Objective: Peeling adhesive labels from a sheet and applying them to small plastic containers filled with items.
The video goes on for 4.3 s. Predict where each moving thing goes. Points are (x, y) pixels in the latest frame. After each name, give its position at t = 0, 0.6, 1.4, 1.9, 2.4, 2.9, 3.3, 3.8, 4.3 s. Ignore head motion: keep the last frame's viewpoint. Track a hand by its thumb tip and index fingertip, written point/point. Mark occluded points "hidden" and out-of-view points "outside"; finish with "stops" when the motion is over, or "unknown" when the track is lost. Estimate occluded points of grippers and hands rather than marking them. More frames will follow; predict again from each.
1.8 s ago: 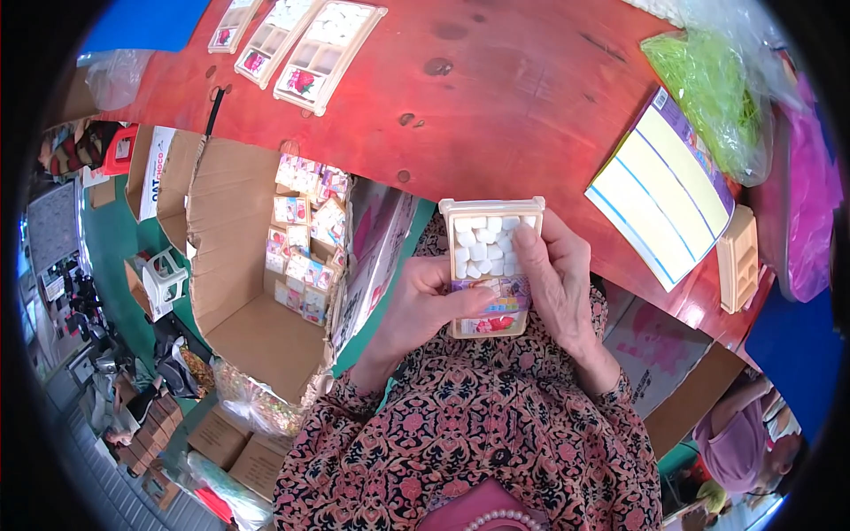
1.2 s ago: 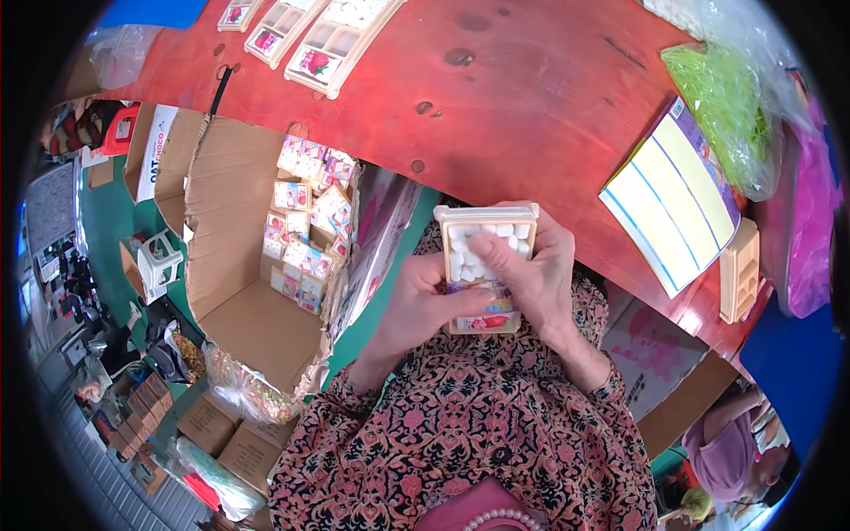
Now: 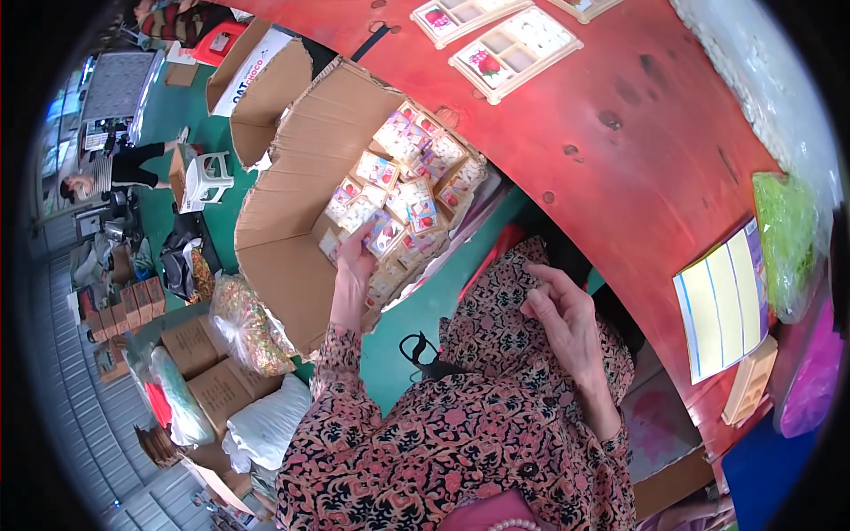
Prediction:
stack of label sheets: (721, 303) (721, 303) (721, 303) (724, 288) (684, 308) (664, 288) (669, 317) (659, 327) (649, 330)
purple adhesive label: (758, 272) (758, 272) (758, 272) (762, 268) (733, 284) (721, 262) (717, 270) (691, 242) (684, 243)
left hand: (370, 223)/(372, 215) (371, 181)/(376, 186) (378, 159)/(386, 156) (622, 252)/(633, 245) (701, 255)/(698, 223) (663, 225)/(666, 231) (657, 262)/(662, 261) stops
right hand: (533, 293)/(531, 273) (547, 295)/(548, 273) (674, 321)/(694, 294) (731, 301)/(753, 289) (720, 285)/(732, 283) (692, 260)/(718, 234) (671, 262)/(689, 234) (682, 283)/(687, 260) (681, 284)/(684, 269)

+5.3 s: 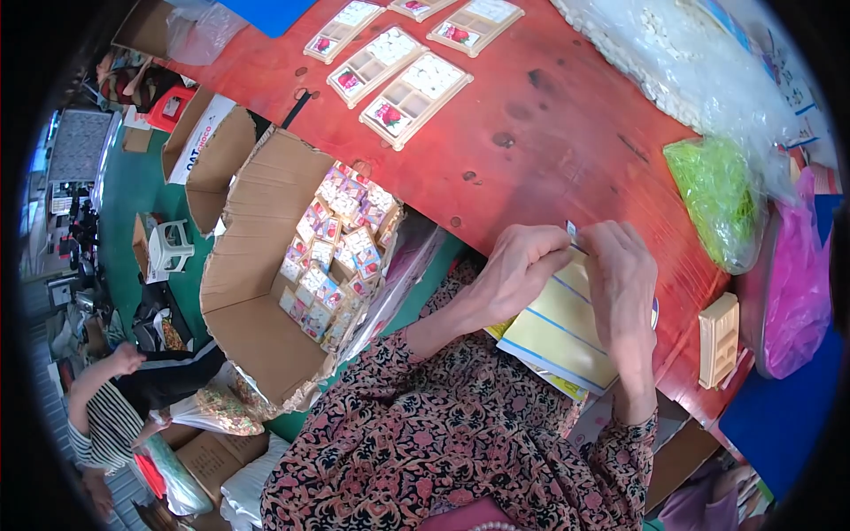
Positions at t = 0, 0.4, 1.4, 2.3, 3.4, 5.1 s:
beige plastic candy container: (416, 98) (416, 98) (416, 98) (467, 154) (472, 163) (431, 214)
stack of label sheets: (568, 316) (622, 270) (612, 236) stops
purple adhesive label: (574, 231) (776, 287) (723, 291) (693, 290) (456, 181) (433, 227)
left hand: (564, 255)/(563, 256) (579, 206)/(573, 217) (416, 66)/(390, 31) (499, 196)/(469, 137) (411, 160)/(413, 152) (400, 235)/(393, 219)
right hand: (593, 258)/(589, 244) (803, 324)/(808, 319) (784, 314)/(780, 291) (774, 287)/(754, 277) (506, 213)/(522, 192) (469, 240)/(496, 209)

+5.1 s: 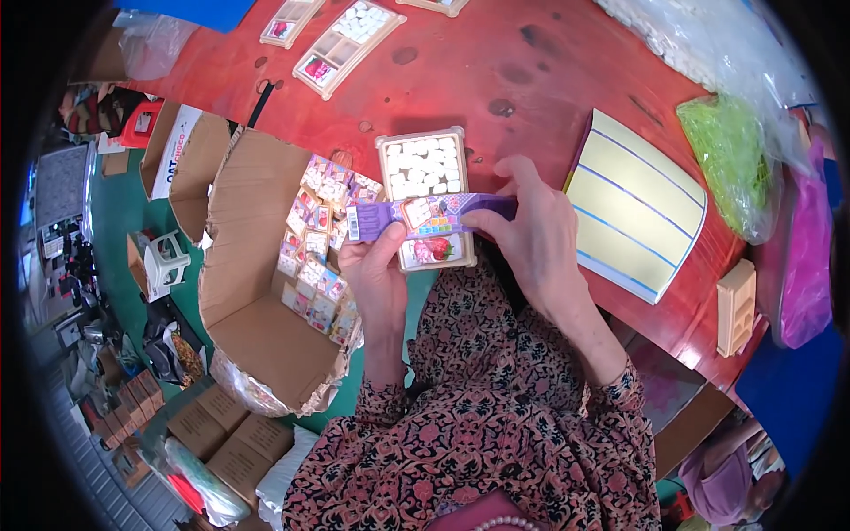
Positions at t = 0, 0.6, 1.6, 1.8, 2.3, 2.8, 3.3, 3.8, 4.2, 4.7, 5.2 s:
beige plastic candy container: (428, 199) (441, 210) (465, 230) (490, 272) (498, 373) (499, 376) (503, 364) (499, 384) (500, 356) (326, 258) (318, 238)
purple adhesive label: (432, 215) (435, 244) (454, 273) (383, 297) (491, 353) (495, 356) (502, 340) (481, 369) (456, 354) (331, 259) (331, 236)
left hand: (396, 225)/(385, 208) (407, 256)/(375, 229) (426, 281)/(385, 259) (431, 313)/(400, 288) (471, 369)/(485, 336) (501, 357)/(520, 309) (510, 344)/(536, 307) (500, 357)/(493, 338) (457, 398)/(475, 350) (322, 266)/(328, 252) (318, 246)/(319, 232)
right hand: (474, 223)/(501, 186) (498, 256)/(539, 240) (495, 269)/(518, 248) (492, 311)/(497, 281) (506, 354)/(505, 345) (514, 376)/(521, 354) (520, 360)/(526, 338) (502, 372)/(507, 351) (482, 347)/(490, 335) (467, 330)/(465, 301) (467, 315)/(464, 301)

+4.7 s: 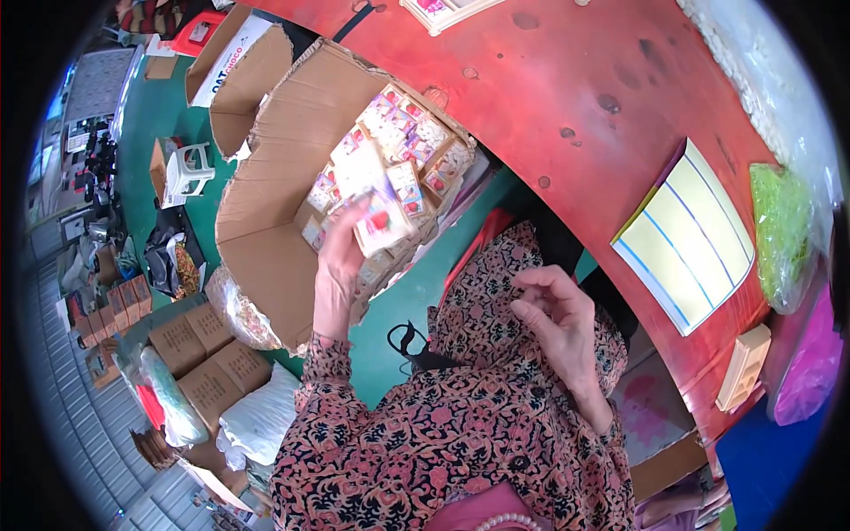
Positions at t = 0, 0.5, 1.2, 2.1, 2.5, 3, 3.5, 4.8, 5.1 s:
beige plastic candy container: (371, 199) (366, 178) (330, 149) (401, 189) (399, 188) (399, 188) hidden hidden hidden
beige plastic candy container: (445, 11) (445, 11) (445, 11) (445, 11) (445, 11) (468, 5) (562, 96) stops
stack of label sheets: (685, 236) (685, 236) (685, 236) (685, 236) (685, 236) (683, 230) (682, 231) (684, 291) (671, 281)
purple adhesive label: (376, 202) (379, 179) (354, 157) hidden hidden hidden hidden hidden hidden
left hand: (365, 206)/(374, 194) (363, 186)/(367, 172) (337, 169)/(332, 133) (385, 173)/(390, 174) (336, 75)/(330, 66) (467, 38)/outside (541, 146)/(529, 77) (636, 193)/(658, 204) (641, 228)/(644, 219)
right hand: (509, 309)/(515, 279) (513, 293)/(512, 279) (382, 155)/(401, 159) (516, 273)/(518, 247) (582, 302)/(585, 272) (633, 268)/(671, 223) (615, 278)/(653, 243) (737, 284)/(738, 262) (722, 268)/(741, 252)

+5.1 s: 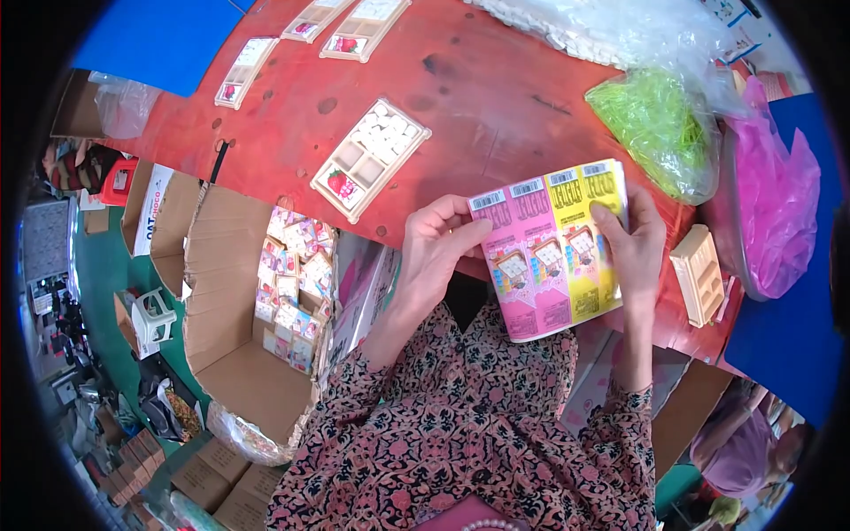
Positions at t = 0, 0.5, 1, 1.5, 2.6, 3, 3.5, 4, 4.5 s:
stack of label sheets: (551, 250) (573, 242) (574, 250) (577, 252) (578, 257) (574, 250) (575, 249) (573, 268) (571, 267)
pink adhesive label: (507, 265) (518, 219) (516, 237) (514, 242) (514, 248) (511, 240) (512, 251) (536, 313) (536, 312)
left hand: (486, 223)/(489, 213) (500, 234)/(505, 225) (499, 239)/(510, 252) (494, 243)/(507, 255) (500, 255)/(510, 267) (496, 246)/(507, 259) stops
right hand: (598, 208)/(613, 181) (510, 236)/(516, 216) (507, 268)/(507, 247) (508, 265)/(510, 251) (512, 268)/(511, 261) (514, 260)/(514, 258) (513, 257)/(513, 251) stops

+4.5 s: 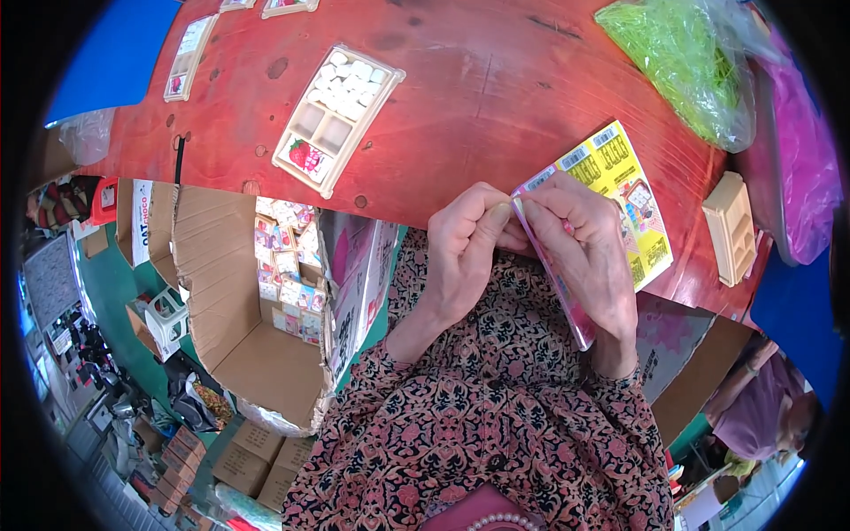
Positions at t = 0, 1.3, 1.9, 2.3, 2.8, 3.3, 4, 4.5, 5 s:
beige plastic candy container: (337, 118) (337, 118) (337, 118) (337, 118) (337, 118) (347, 115) (391, 140) stops
stack of label sheets: (596, 223) (604, 247) (590, 267) (591, 259) (610, 130) stops
pink adhesive label: (558, 281) (559, 279) (546, 281) (565, 281) (797, 317) (752, 287) (494, 299) (389, 214) (386, 146)
left hand: (510, 206)/(521, 215) (536, 209)/(533, 215) (528, 205)/(527, 207) (527, 191)/(528, 193) (510, 125)/(513, 127) (376, 131)/(356, 88) (511, 332)/(499, 242) (332, 182)/(334, 165) (344, 121)/(337, 117)
right hand: (534, 214)/(531, 213) (549, 192)/(542, 202) (550, 204)/(546, 216) (604, 208)/(595, 211) (799, 378)/(802, 358) (797, 335)/(798, 305) (466, 272)/(470, 259) (451, 236)/(458, 192) (429, 151)/(452, 141)

